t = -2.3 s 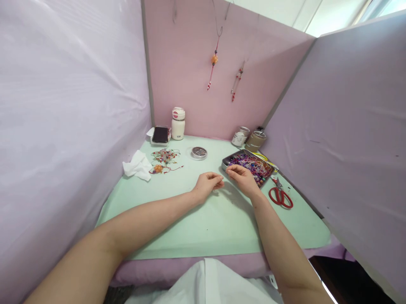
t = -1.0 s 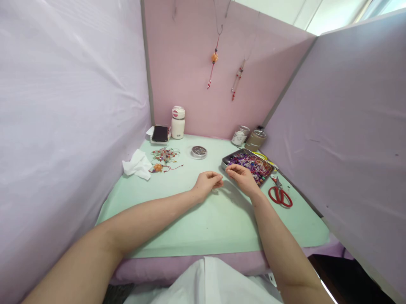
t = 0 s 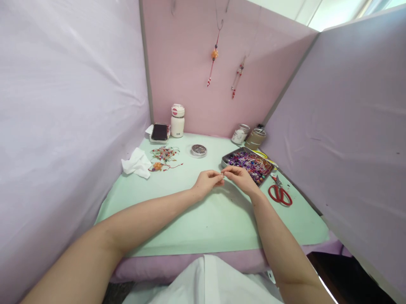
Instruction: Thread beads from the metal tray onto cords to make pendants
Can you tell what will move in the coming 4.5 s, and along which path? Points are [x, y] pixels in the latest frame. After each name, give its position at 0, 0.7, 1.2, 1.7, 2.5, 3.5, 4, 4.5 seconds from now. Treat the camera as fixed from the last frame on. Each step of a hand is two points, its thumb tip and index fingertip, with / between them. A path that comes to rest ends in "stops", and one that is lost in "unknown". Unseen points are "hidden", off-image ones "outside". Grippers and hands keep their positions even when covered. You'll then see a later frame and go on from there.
left hand: [226, 175]/[224, 177] [221, 169]/[220, 170] [217, 169]/[216, 168] [217, 170]/[217, 169] [217, 170]/[218, 169] [217, 172]/[219, 174] [218, 174]/[220, 175] [220, 173]/[220, 172]

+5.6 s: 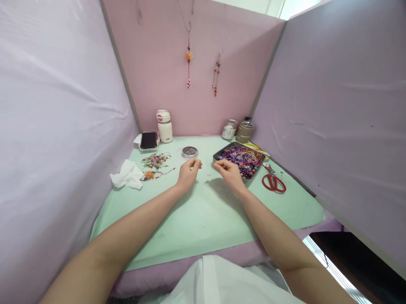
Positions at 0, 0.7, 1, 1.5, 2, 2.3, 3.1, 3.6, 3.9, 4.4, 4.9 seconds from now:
thin clear cord with beads: [207, 165] [206, 160] [206, 161] [211, 164] [208, 170] [209, 175] [215, 173] [216, 173] [216, 174] [215, 174] [211, 169]
left hand: [199, 161]/[201, 166] [187, 156]/[188, 159] [189, 156]/[188, 157] [194, 153]/[194, 157] [197, 158]/[198, 162] [203, 158]/[204, 163] [215, 173]/[215, 172] [215, 175]/[214, 172] [216, 175]/[215, 174] [215, 170]/[215, 173] [210, 167]/[210, 168]
right hand: [215, 165]/[214, 167] [227, 157]/[229, 161] [227, 156]/[229, 160] [226, 157]/[227, 158] [212, 169]/[212, 168] [209, 173]/[210, 177] [215, 167]/[217, 170] [215, 167]/[218, 171] [214, 168]/[218, 172] [213, 170]/[216, 174] [214, 169]/[214, 168]

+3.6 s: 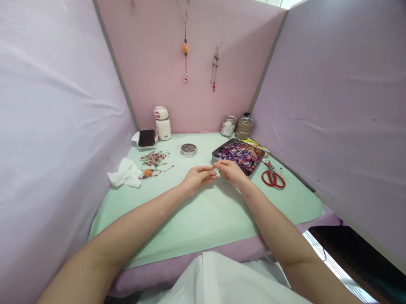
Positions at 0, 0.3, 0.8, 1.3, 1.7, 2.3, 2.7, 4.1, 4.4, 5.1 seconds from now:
left hand: [215, 172]/[213, 170] [215, 172]/[214, 171] [214, 168]/[214, 170] [209, 164]/[209, 166] [210, 165]/[210, 165] [210, 167]/[209, 167] [211, 167]/[209, 168] [215, 170]/[214, 172] [212, 168]/[210, 170] [214, 173]/[212, 175]
right hand: [214, 164]/[217, 168] [213, 165]/[217, 169] [212, 167]/[215, 171] [213, 166]/[213, 165] [216, 164]/[215, 160] [216, 161]/[218, 162] [215, 161]/[216, 162] [217, 160]/[214, 161] [238, 145]/[235, 147] [226, 157]/[224, 158]

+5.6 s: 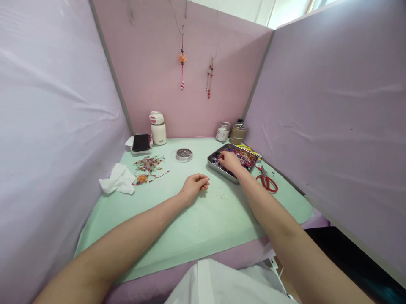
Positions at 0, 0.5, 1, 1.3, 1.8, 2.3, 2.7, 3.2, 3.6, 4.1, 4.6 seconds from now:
small bead: hidden [221, 156] [214, 166] [213, 167] [213, 168] [212, 169] [212, 169] [211, 168] [212, 169] [210, 175] hidden
right hand: [222, 159]/[220, 159] [222, 158]/[222, 155] [215, 167]/[215, 165] [215, 168]/[215, 166] [214, 169]/[214, 167] [214, 170]/[214, 168] [214, 170]/[214, 167] [214, 170]/[214, 168] [213, 172]/[212, 169] [211, 176]/[211, 174] [225, 157]/[225, 156]

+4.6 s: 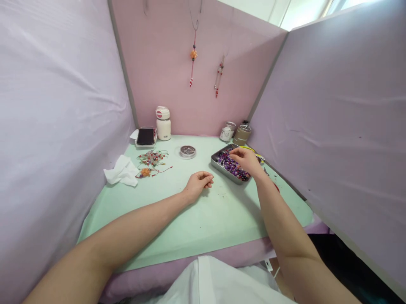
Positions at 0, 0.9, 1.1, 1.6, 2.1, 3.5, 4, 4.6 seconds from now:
small bead: hidden hidden [225, 156] [220, 167] [221, 169] [220, 170] [215, 173] hidden
right hand: [230, 156]/[229, 155] [227, 161]/[225, 163] [225, 159]/[223, 159] [222, 168]/[223, 165] [222, 169]/[224, 167] [221, 171]/[222, 169] [216, 176]/[215, 172] [217, 171]/[216, 173]

